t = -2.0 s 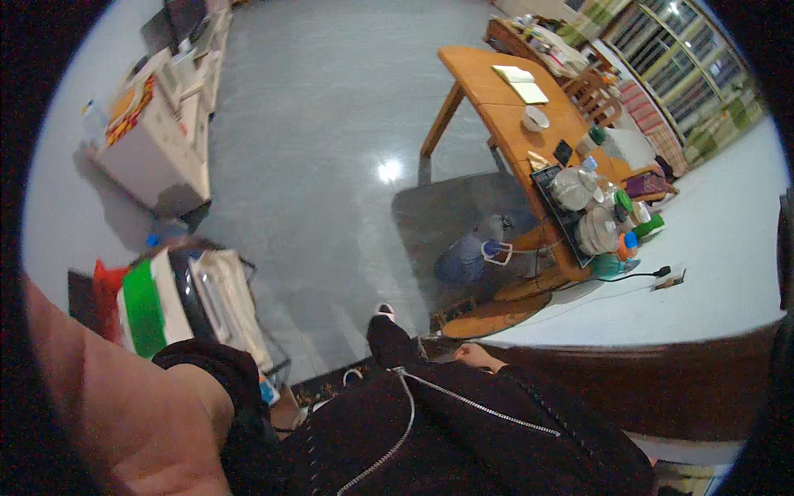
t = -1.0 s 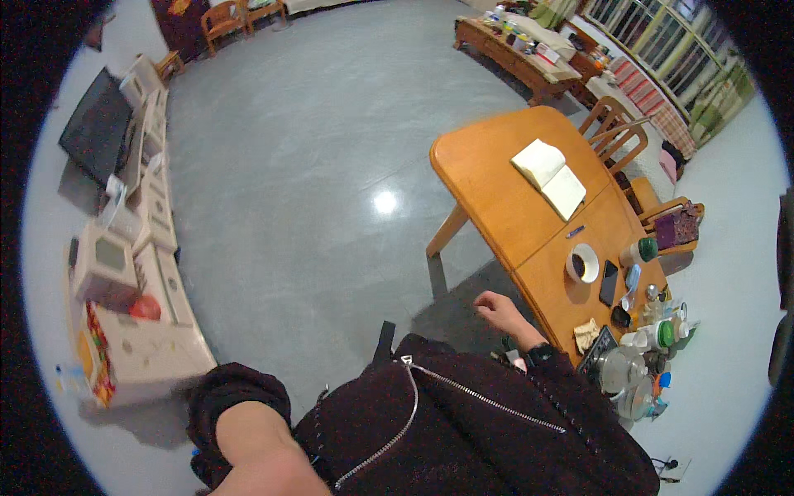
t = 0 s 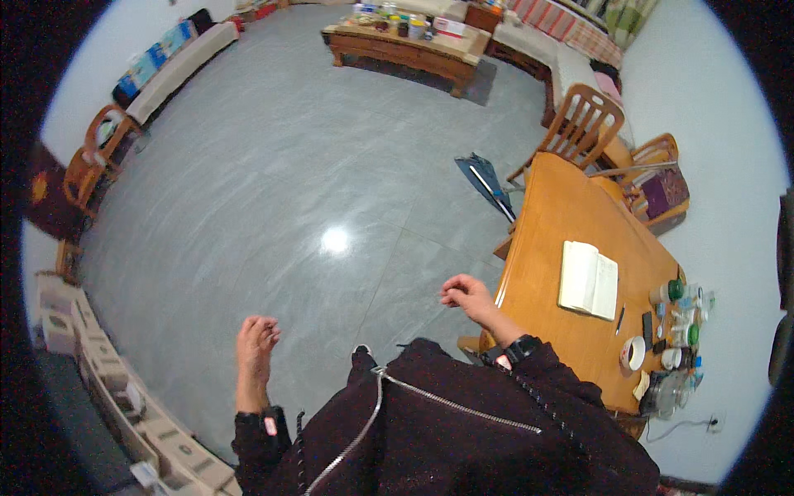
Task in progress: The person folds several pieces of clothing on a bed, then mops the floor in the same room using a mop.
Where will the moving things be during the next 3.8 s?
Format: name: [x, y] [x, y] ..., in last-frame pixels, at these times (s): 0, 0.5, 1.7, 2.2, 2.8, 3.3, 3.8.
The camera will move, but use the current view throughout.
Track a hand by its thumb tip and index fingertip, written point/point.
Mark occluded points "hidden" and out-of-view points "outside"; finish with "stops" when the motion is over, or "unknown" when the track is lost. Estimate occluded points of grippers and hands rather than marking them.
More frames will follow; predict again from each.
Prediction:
metal-handled squeegee mop: [602, 174] [602, 174] [588, 136] [562, 104] [460, 150] [333, 227] [327, 291]
dark blue mop cloth: [484, 181] [484, 181] [545, 86] [559, 69] [514, 103] [433, 215] [409, 323]
left hand: [261, 318]/[266, 321] [358, 153]/[360, 156] [516, 100]/[515, 103] [525, 133]/[541, 133] [456, 160]/[464, 159] [332, 242]/[337, 242] [319, 300]/[329, 301]
right hand: [449, 291]/[445, 288] [557, 199]/[557, 197] [646, 131]/[639, 135] [583, 86]/[578, 91] [475, 80]/[474, 86] [308, 122]/[287, 131] [288, 217]/[277, 224]

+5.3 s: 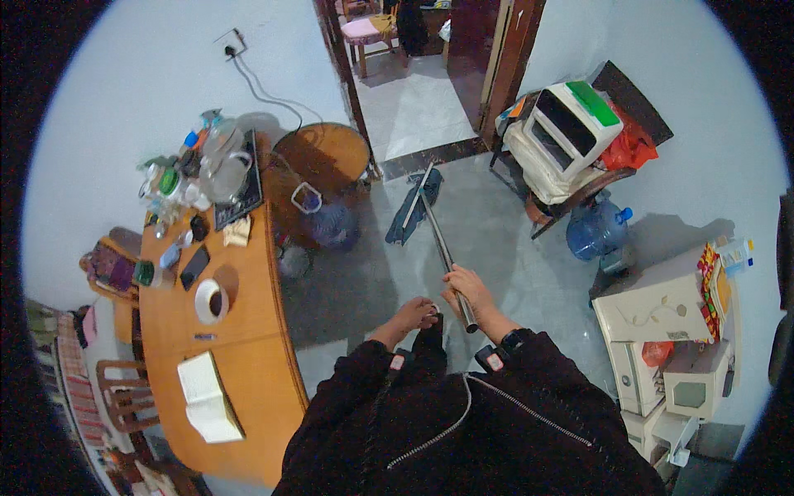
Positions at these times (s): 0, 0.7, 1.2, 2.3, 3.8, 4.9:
metal-handled squeegee mop: [444, 252] [453, 97] [422, 50] [420, 24] [376, 8] [382, 5]
dark blue mop cloth: [413, 207] [411, 68] [393, 32] [382, 14] [351, 0] [351, 0]
left hand: [433, 305]/[432, 301] [459, 133]/[456, 129] [435, 87]/[433, 90] [431, 41]/[428, 41] [385, 28]/[384, 27] [395, 23]/[394, 23]
right hand: [448, 294]/[451, 289] [474, 117]/[478, 119] [444, 65]/[446, 63] [440, 4]/[443, 3] outside outside

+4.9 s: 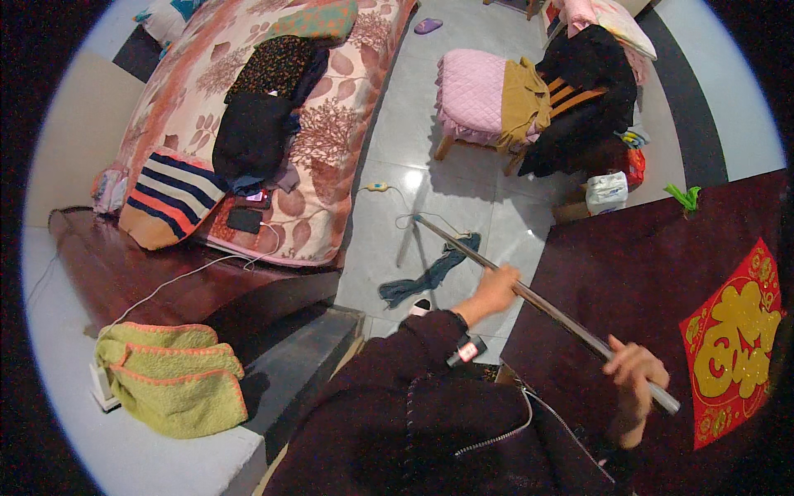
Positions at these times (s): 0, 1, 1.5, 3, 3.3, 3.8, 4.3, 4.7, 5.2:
metal-handled squeegee mop: [516, 286] [540, 307] [439, 264] [443, 219] [486, 273] [552, 370] [458, 357] [502, 376] [484, 361]
white cord with inline switch: [378, 187] [415, 193] [375, 190] hidden hidden hidden hidden hidden hidden
left hand: [513, 287]/[512, 282] [535, 312]/[536, 304] [430, 259]/[428, 254] [445, 229]/[444, 217] [488, 283]/[487, 267] [548, 361]/[552, 354] [459, 336]/[454, 330] [503, 354]/[498, 346] [485, 339]/[481, 332]
right hand: [634, 375]/[627, 386] [655, 388]/[641, 393] [529, 318]/[528, 321] [510, 286]/[508, 279] [560, 357]/[559, 350] [628, 451]/[624, 445] [538, 426]/[538, 425] [580, 459]/[580, 454] [559, 448]/[561, 444]

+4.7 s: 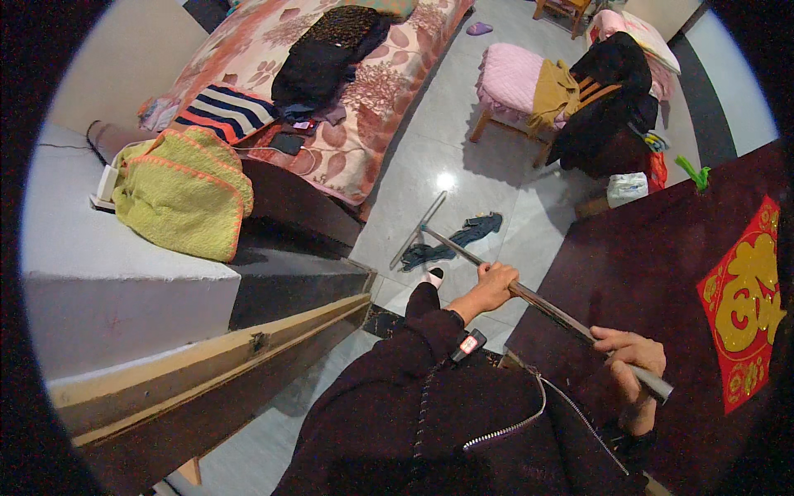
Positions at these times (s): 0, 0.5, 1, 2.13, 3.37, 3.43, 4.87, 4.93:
metal-handled squeegee mop: [514, 288] [495, 278] [575, 321] [549, 312] [505, 289] [508, 292] [468, 298] [471, 300]
dark blue mop cloth: [452, 243] [452, 243] [452, 243] [447, 243] [405, 219] [406, 219] [396, 251] [397, 252]
left hand: [514, 293]/[509, 284] [497, 281]/[493, 273] [565, 325]/[570, 318] [534, 312]/[536, 307] [497, 281]/[494, 279] [505, 285]/[502, 283] [471, 302]/[467, 300] [472, 304]/[468, 302]
right hand: [609, 364]/[608, 362] [579, 364]/[581, 359] [674, 430]/[668, 426] [669, 369]/[660, 375] [606, 338]/[598, 345] [611, 350]/[604, 356] [586, 321]/[574, 332] [587, 327]/[577, 337]

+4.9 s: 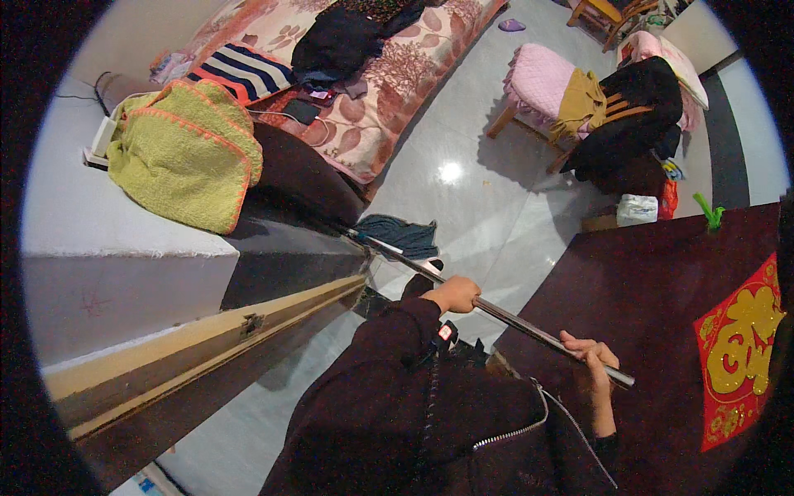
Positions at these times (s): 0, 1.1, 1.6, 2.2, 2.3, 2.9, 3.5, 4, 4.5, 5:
metal-handled squeegee mop: [476, 301] [534, 281] [510, 237] [516, 310] [533, 335] [544, 353] [505, 265] [488, 158] [561, 274] [571, 343]
dark blue mop cloth: [399, 237] [464, 206] [438, 168] [428, 210] [445, 234] [488, 262] [430, 196] [428, 123] [511, 162] [562, 236]
left hand: [474, 303]/[470, 301] [541, 276]/[527, 278] [519, 234]/[505, 235] [524, 307]/[511, 301] [539, 330]/[528, 324] [542, 343]/[531, 342] [497, 253]/[485, 254] [478, 173]/[468, 168] [544, 288]/[536, 275] [543, 345]/[545, 340]
right hand: [593, 349]/[582, 357] [610, 392]/[613, 392] [586, 327]/[590, 331] [585, 416]/[593, 418] [594, 443]/[602, 443] [598, 470]/[604, 462] [575, 350]/[581, 352] [548, 193]/[550, 196] [619, 358]/[618, 360] [616, 441]/[610, 446]

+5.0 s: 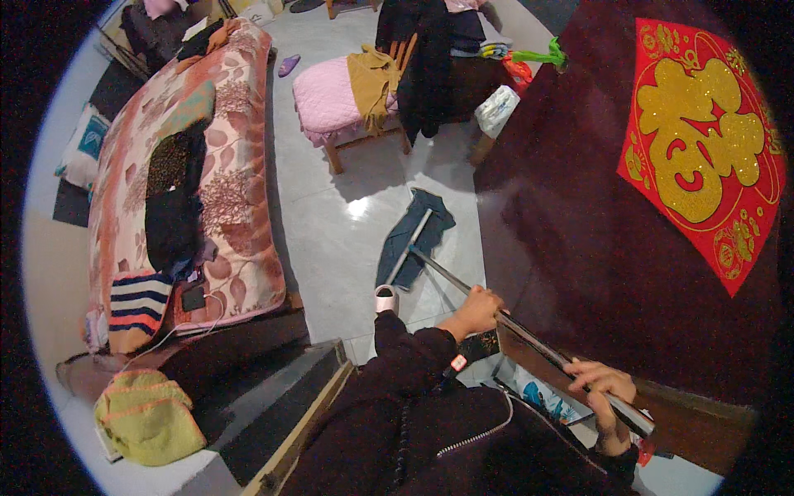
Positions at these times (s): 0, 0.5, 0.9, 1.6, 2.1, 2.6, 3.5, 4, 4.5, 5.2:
metal-handled squeegee mop: [499, 315] [459, 256] [518, 325] [361, 241] [318, 191] [288, 121] [259, 50] [264, 30] [287, 9] outside
dark blue mop cloth: [413, 237] [378, 178] [432, 220] [283, 201] [249, 179] [241, 94] [236, 39] [243, 22] [262, 5] outside
left hand: [494, 317]/[494, 312] [455, 258]/[451, 254] [510, 332]/[511, 326] [382, 247]/[369, 251] [354, 207]/[345, 208] [321, 135]/[311, 135] [284, 70]/[285, 67] [282, 50]/[284, 48] [307, 30]/[303, 34] outside
right hand: [588, 396]/[590, 399] [534, 314]/[528, 320] [617, 393]/[606, 404] [435, 239]/[435, 241] [345, 154]/[368, 164] [309, 109]/[313, 107] [249, 34]/[252, 32] [256, 9]/[260, 11] outside outside

